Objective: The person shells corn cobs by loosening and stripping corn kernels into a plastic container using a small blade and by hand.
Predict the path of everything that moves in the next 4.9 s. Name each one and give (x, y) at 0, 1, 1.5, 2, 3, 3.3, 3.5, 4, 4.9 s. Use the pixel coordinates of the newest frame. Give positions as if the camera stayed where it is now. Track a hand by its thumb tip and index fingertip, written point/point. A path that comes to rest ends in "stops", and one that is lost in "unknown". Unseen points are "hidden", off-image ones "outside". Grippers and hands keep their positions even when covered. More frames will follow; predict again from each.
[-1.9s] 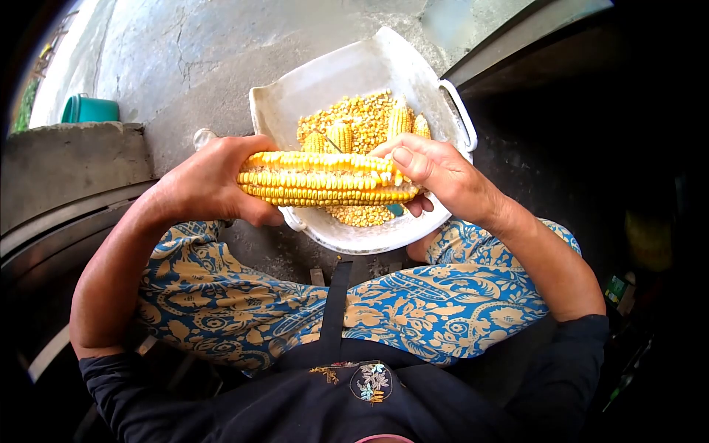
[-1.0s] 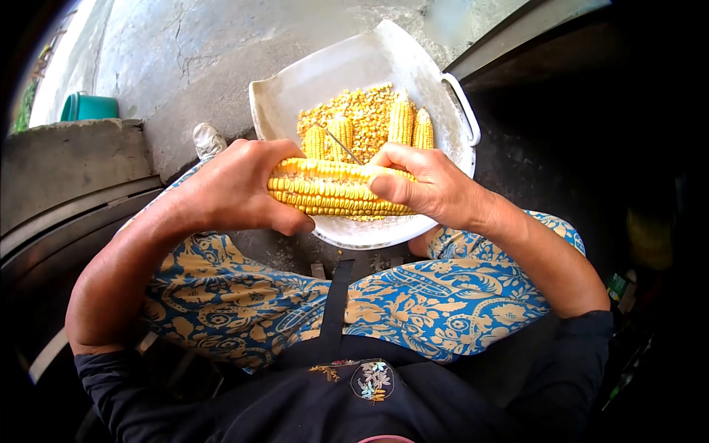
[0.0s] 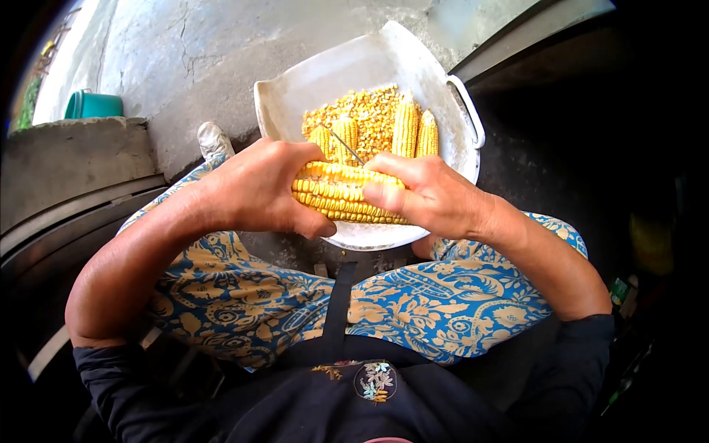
partly shelled yellow corn cob: (357, 194) (361, 198) (357, 199) (356, 197) (354, 170) (350, 176) (353, 175) (354, 173) (352, 168)
left hand: (327, 226)/(308, 186) (329, 229)/(323, 177) (330, 230)/(324, 177) (334, 230)/(324, 180) (348, 177)/(343, 141) (349, 166)/(337, 141) (341, 147)/(339, 142) (342, 147)/(342, 133) (352, 197)/(342, 138)
right hand: (365, 196)/(374, 183) (359, 199)/(377, 185) (357, 189)/(374, 185) (338, 197)/(355, 177) (355, 213)/(355, 149) (351, 218)/(354, 154) (358, 213)/(360, 149) (357, 209)/(364, 144) (353, 211)/(356, 139)

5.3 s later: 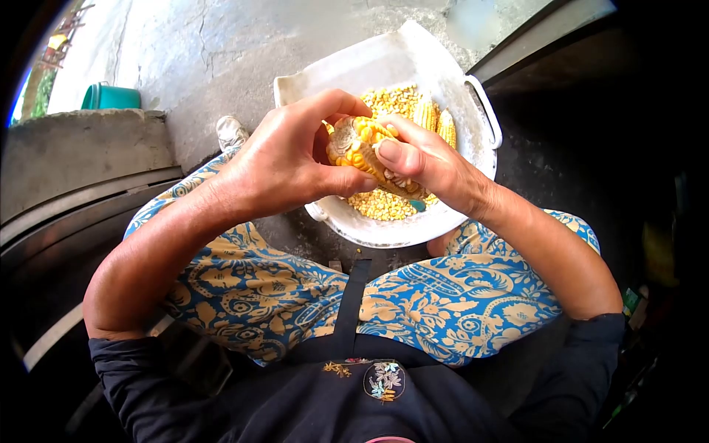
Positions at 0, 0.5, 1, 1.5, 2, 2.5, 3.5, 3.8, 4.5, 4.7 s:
partly shelled yellow corn cob: (373, 155) (373, 165) (377, 172) (368, 147) (354, 142) (354, 142) (360, 155) (362, 155) (372, 167) (372, 170)
left hand: (364, 182)/(359, 121) (371, 184)/(360, 128) (363, 181)/(352, 129) (347, 137)/(327, 115) (317, 124)/(306, 115) (300, 134)/(299, 103) (303, 187)/(315, 138) (308, 186)/(315, 137) (328, 197)/(328, 152) (332, 199)/(328, 153)
right hand: (382, 152)/(359, 139) (367, 149)/(350, 138) (382, 146)/(355, 138) (386, 146)/(379, 155) (415, 176)/(389, 160) (406, 183)/(387, 138) (432, 166)/(398, 149) (421, 147)/(402, 144) (404, 174)/(409, 174) (408, 158)/(412, 173)

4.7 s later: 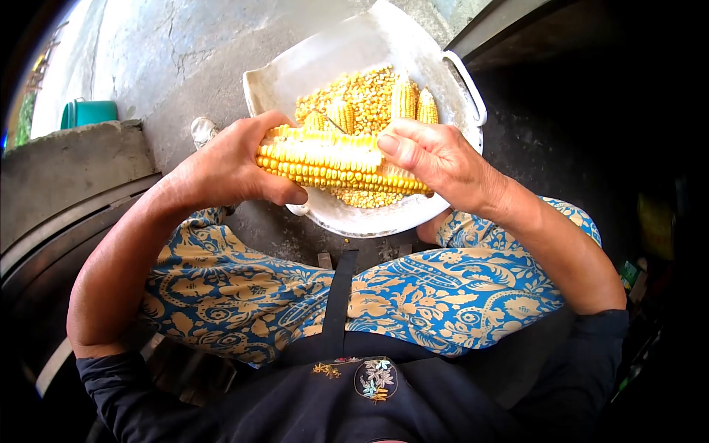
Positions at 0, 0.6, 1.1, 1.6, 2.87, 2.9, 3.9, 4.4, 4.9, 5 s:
partly shelled yellow corn cob: (342, 162) (348, 168) (353, 179) (354, 183) (360, 184) (361, 183) (362, 191) (362, 191) (362, 186) (361, 183)
left hand: (300, 199)/(295, 147) (311, 203)/(304, 151) (320, 215)/(316, 153) (328, 221)/(320, 160) (344, 223)/(329, 155) (344, 222)/(328, 154) (345, 221)/(330, 159) (346, 225)/(331, 158) (348, 217)/(329, 155) (350, 214)/(334, 156)
right hand: (380, 146)/(390, 160) (369, 168)/(381, 163) (362, 171)/(369, 166) (351, 184)/(367, 167) (336, 175)/(353, 162) (336, 179)/(352, 161) (330, 166)/(351, 163) (340, 167)/(352, 171) (332, 170)/(339, 153) (323, 165)/(336, 151)

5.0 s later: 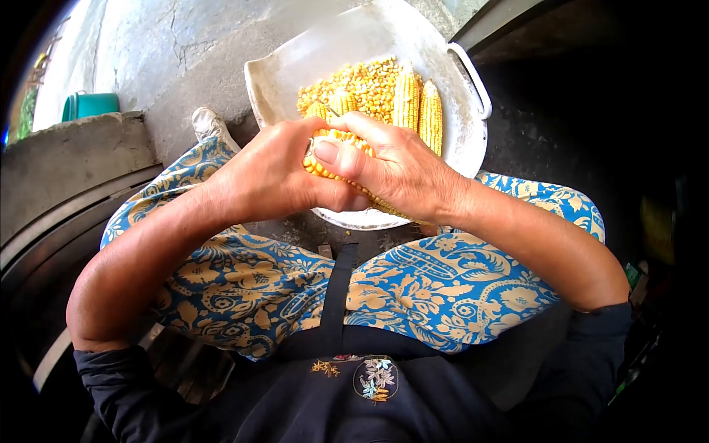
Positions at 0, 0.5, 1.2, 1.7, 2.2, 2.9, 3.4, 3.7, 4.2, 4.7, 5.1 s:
partly shelled yellow corn cob: (360, 173) (364, 168) (319, 114) (322, 110) (310, 122) (311, 112) (323, 107) (331, 124) (329, 154) (330, 152) (338, 158)
left hand: (349, 203)/(334, 146) (357, 197)/(333, 148) (323, 141)/(299, 96) (323, 143)/(292, 112) (345, 126)/(321, 86) (312, 143)/(284, 113) (268, 123)/(285, 95) (278, 159)/(285, 102) (287, 155)/(284, 143) (295, 168)/(289, 139) (309, 177)/(300, 136)
right hand: (322, 154)/(336, 141) (356, 114)/(345, 118) (388, 317)/(354, 269) (467, 346)/(414, 253) (393, 352)/(383, 324) (401, 316)/(407, 289) (398, 168)/(392, 96) (389, 167)/(401, 130) (395, 144)/(382, 173) (364, 163)/(371, 174) (373, 149)/(377, 162)

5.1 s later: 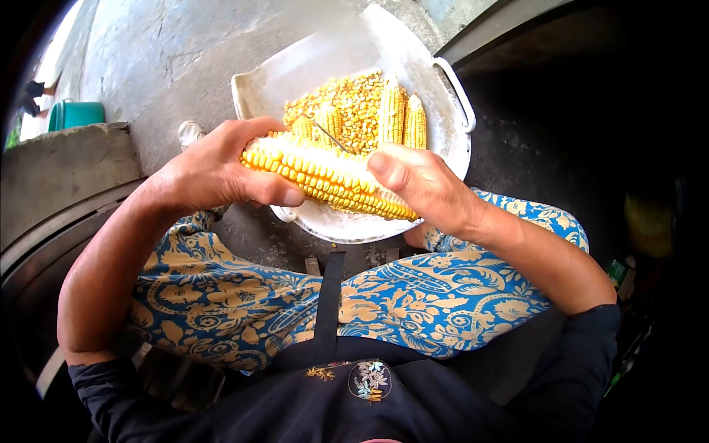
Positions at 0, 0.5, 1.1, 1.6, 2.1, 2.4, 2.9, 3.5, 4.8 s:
partly shelled yellow corn cob: (330, 176) (333, 185) (335, 187) (334, 190) (337, 191) (347, 194) (340, 180) (337, 170) (361, 193)
left hand: (304, 197)/(290, 153) (311, 212)/(297, 160) (317, 220)/(307, 157) (328, 233)/(316, 169) (335, 232)/(318, 167) (334, 226)/(320, 161) (339, 214)/(317, 168) (342, 210)/(322, 161) (344, 214)/(319, 170)
right hand: (367, 167)/(368, 178) (369, 172)/(364, 175) (348, 191)/(353, 175) (335, 196)/(351, 178) (329, 186)/(343, 168) (342, 150)/(344, 164) (323, 167)/(346, 163) (305, 161)/(339, 151) (331, 169)/(346, 175)

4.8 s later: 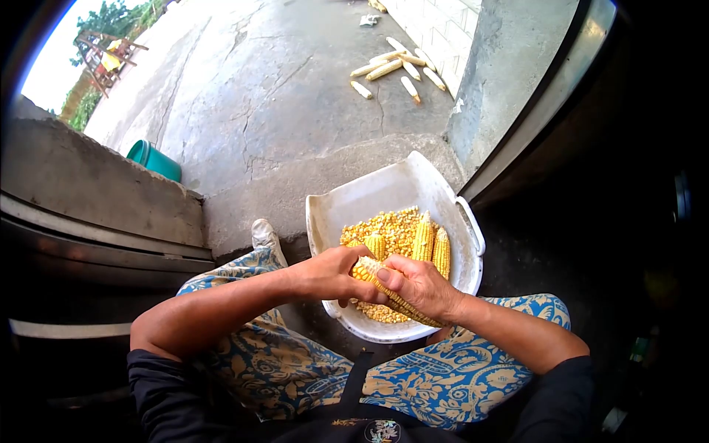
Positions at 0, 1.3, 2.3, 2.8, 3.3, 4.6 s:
partly shelled yellow corn cob: (394, 290) (379, 293) (387, 282) (376, 276) (364, 270) (376, 275)
left hand: (384, 298)/(371, 276) (353, 312)/(359, 275) (345, 293)/(353, 260) (340, 293)/(342, 264) (328, 288)/(334, 261) (337, 289)/(341, 262)
right hand: (382, 273)/(386, 281) (378, 293)/(379, 271) (409, 243)/(400, 274) (408, 258)/(405, 272) (413, 274)/(396, 272) (402, 265)/(399, 277)

